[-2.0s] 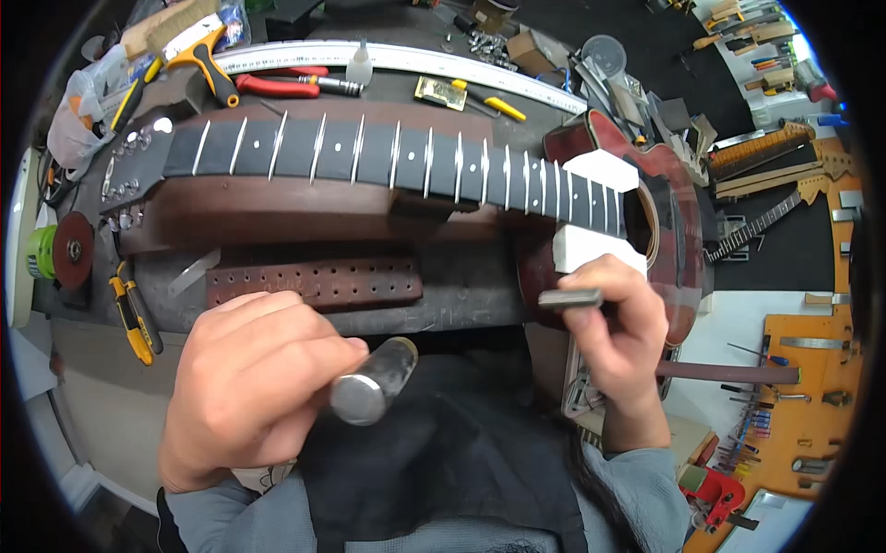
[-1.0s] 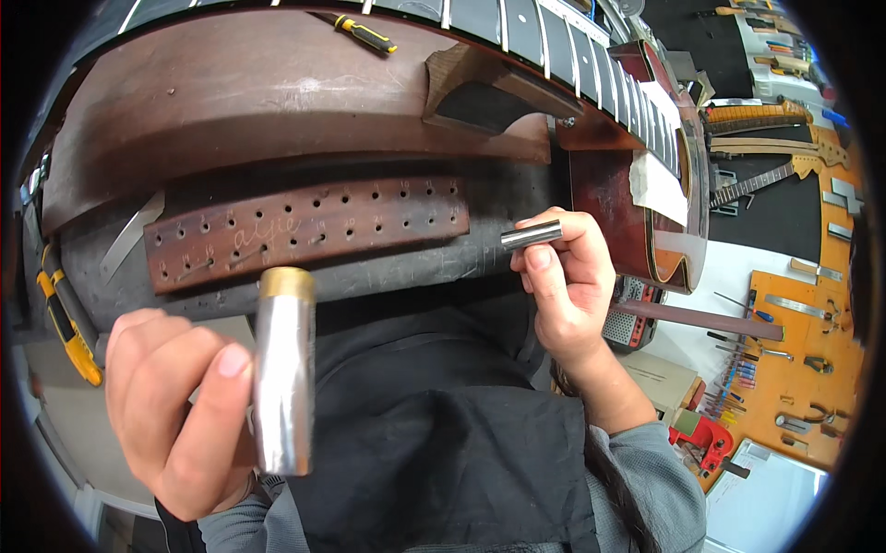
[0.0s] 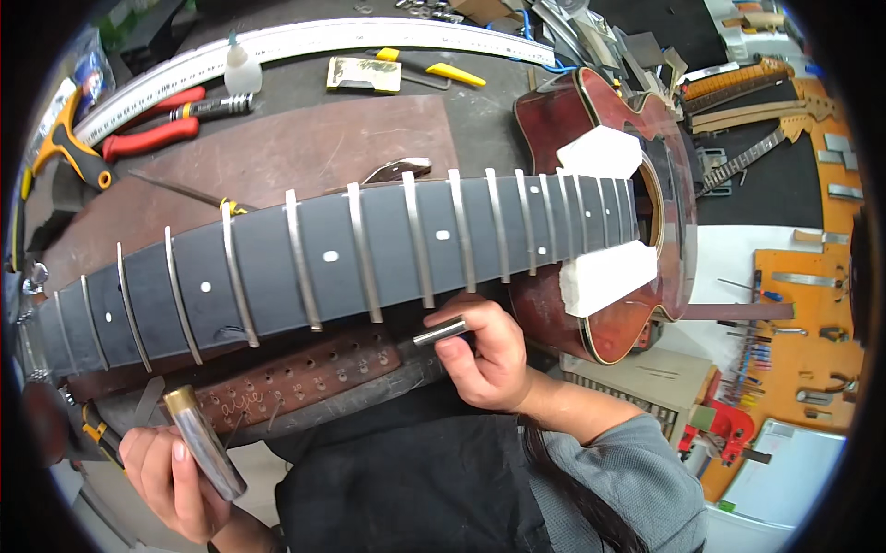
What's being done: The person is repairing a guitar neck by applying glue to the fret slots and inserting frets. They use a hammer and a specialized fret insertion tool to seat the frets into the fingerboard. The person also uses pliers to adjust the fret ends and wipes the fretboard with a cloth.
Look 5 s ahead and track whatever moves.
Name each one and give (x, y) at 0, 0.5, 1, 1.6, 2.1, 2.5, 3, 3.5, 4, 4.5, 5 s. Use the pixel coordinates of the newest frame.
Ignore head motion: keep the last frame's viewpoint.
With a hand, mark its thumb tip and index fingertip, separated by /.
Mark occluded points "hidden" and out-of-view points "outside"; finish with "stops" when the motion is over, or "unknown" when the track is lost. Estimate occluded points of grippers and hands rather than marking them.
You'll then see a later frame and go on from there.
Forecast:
brass-tipped steel hammer with black handle: (205, 442) (156, 434) (201, 535) (282, 548) (320, 509) (325, 522) outside (747, 311) (699, 285) (700, 276) (696, 275)
small steel fret setting tool with blue handle: (442, 332) (398, 365) (387, 410) (417, 420) (435, 422) (413, 418) (439, 446) (624, 252) (607, 242) (608, 249) (612, 258)
left hand: (189, 444)/(171, 445) (159, 453)/(145, 447) (204, 552)/outside unknown
right hand: (430, 342)/(433, 320) (402, 378)/(401, 347) (398, 406)/(399, 384) (428, 417)/(429, 396) (442, 415)/(442, 394) (427, 415)/(424, 396) (456, 445)/(441, 436) (629, 271)/(632, 249) (584, 244)/(582, 230) (579, 250)/(585, 238) (575, 255)/(584, 233)

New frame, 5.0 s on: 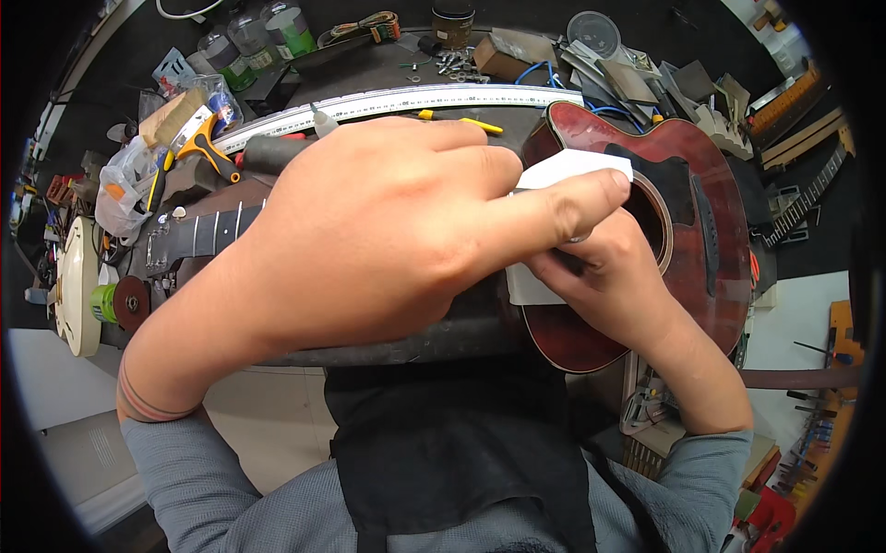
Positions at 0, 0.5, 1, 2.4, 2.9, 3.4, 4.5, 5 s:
brass-tipped steel hammer with black handle: (570, 239) (543, 144) (590, 212) (541, 161) (234, 293) (244, 297) (282, 257) (254, 278)
small steel fret setting tool with blue handle: (565, 259) (526, 220) (534, 249) hidden (519, 215) (296, 328) (281, 266) (281, 266)
left hand: (482, 219)/(600, 172) (441, 136)/(554, 65) (484, 194)/(609, 142) (488, 143)/(584, 99) (203, 297)/(209, 215) (223, 319)/(228, 312) (254, 260)/(257, 248) (236, 317)/(228, 297)
right hand: (529, 254)/(526, 232) (531, 246)/(537, 205) (515, 263)/(518, 213) (522, 251)/(492, 169) (541, 231)/(552, 195) (367, 349)/(329, 341) (318, 220)/(314, 211) (337, 112)/(329, 79)

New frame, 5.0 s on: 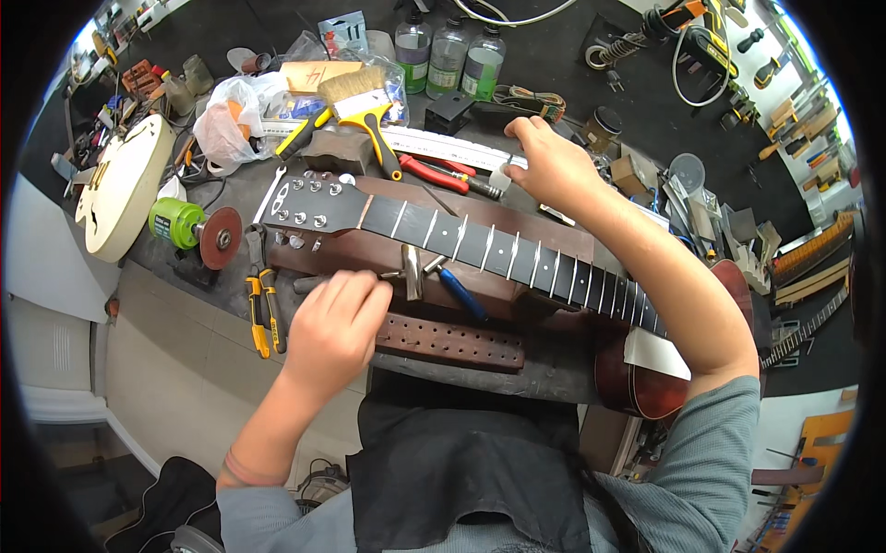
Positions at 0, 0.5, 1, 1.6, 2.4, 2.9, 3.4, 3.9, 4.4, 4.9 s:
small white glue bottle with fine nozzle: (500, 178) (523, 158) (591, 357) (590, 310) (579, 305) (576, 317) (576, 320) stops
left hand: (370, 310)/(382, 288) (209, 392)/(208, 368) (586, 382)/(588, 338) (595, 326)/(585, 295) (594, 318)/(594, 289) (597, 323)/(595, 295) (597, 326)/(600, 297) (597, 326)/(600, 297) (598, 328)/(601, 299) (600, 333)/(598, 303)
right hand: (514, 168)/(517, 137) (537, 143)/(540, 133) (641, 364)/(649, 333) (535, 432)/(533, 417) (514, 408)/(513, 395) stops

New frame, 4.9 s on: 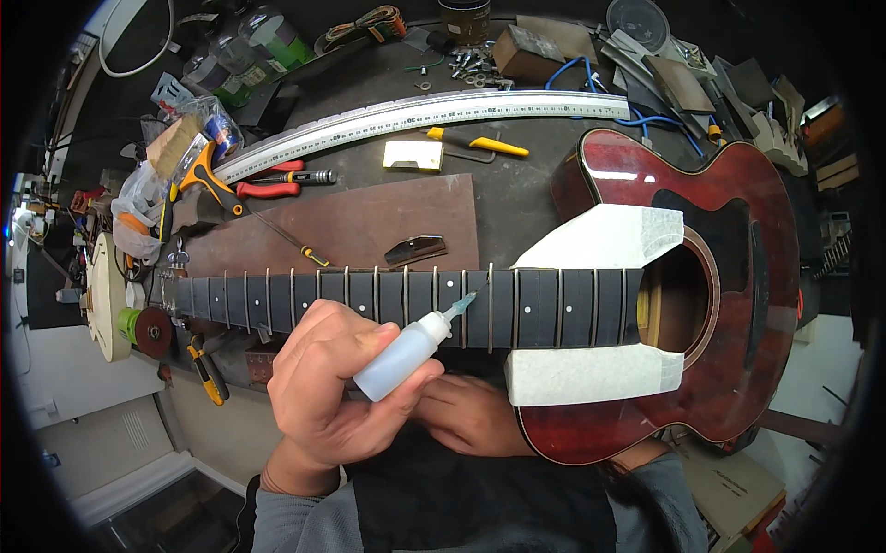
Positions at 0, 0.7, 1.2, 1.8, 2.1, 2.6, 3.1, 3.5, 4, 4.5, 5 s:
small white glue bottle with fine nozzle: (401, 357) (402, 370) (402, 383) (402, 399) (402, 402) (401, 407) (377, 375) (380, 330) (388, 310) (399, 335) (403, 350)
left hand: (438, 365)/(392, 338) (437, 377)/(396, 351) (441, 395)/(396, 361) (445, 412)/(398, 375) (446, 416)/(396, 381) (447, 422)/(395, 387) (411, 389)/(362, 353) (412, 347)/(375, 311) (403, 328)/(374, 295) (428, 343)/(385, 319) (437, 355)/(395, 324)
right hand: (429, 426)/(410, 415) (426, 421)/(410, 413) (426, 421)/(409, 412) (427, 420)/(413, 413) (427, 419)/(413, 413) (426, 419)/(414, 413) (421, 456)/(401, 450) outside outside (420, 429)/(383, 413) (409, 430)/(386, 414)

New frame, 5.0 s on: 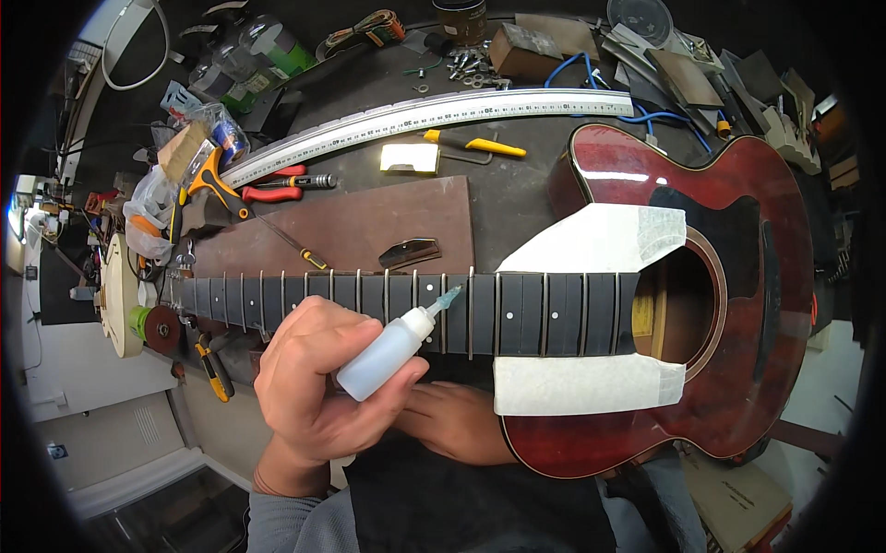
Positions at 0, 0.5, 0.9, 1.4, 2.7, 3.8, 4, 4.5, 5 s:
small white glue bottle with fine nozzle: (385, 354) (387, 364) (388, 369) (392, 367) (396, 415) (379, 366) (386, 351) (391, 346) (389, 380)
left hand: (422, 359)/(374, 328) (427, 366)/(379, 337) (425, 370)/(380, 345) (429, 368)/(381, 341) (426, 415)/(387, 398) (413, 370)/(365, 347) (416, 357)/(369, 335) (417, 351)/(377, 333) (423, 385)/(376, 366)
right hand: (405, 434)/(382, 417) (409, 436)/(384, 419) (405, 433)/(383, 416) (407, 432)/(386, 418) (417, 429)/(400, 419) stops

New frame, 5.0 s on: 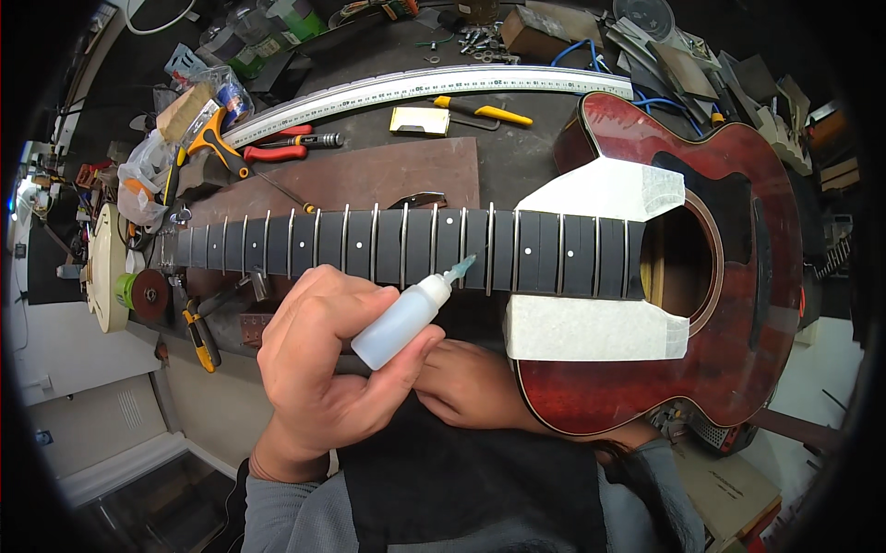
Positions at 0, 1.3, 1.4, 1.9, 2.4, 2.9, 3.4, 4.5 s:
small white glue bottle with fine nozzle: (400, 322) (402, 298) (409, 292) (409, 288) (409, 329) (407, 358) (311, 361) (284, 387)
shiny rectangular brass plate: (419, 120) (419, 120) (419, 120) (419, 120) (419, 120) (419, 120) (419, 120) (434, 107)
left hand: (432, 332)/(390, 301) (426, 305)/(387, 274) (429, 300)/(392, 269) (428, 293)/(397, 266) (432, 329)/(399, 304) (427, 357)/(399, 333) (324, 391)/(290, 328) (289, 399)/(286, 365)
right hand: (421, 393)/(392, 379) (418, 393)/(389, 378) (417, 394)/(389, 378) (416, 394)/(388, 381) (419, 393)/(391, 380) (419, 390)/(398, 377) (420, 383)/(395, 372) (454, 123)/(451, 99)

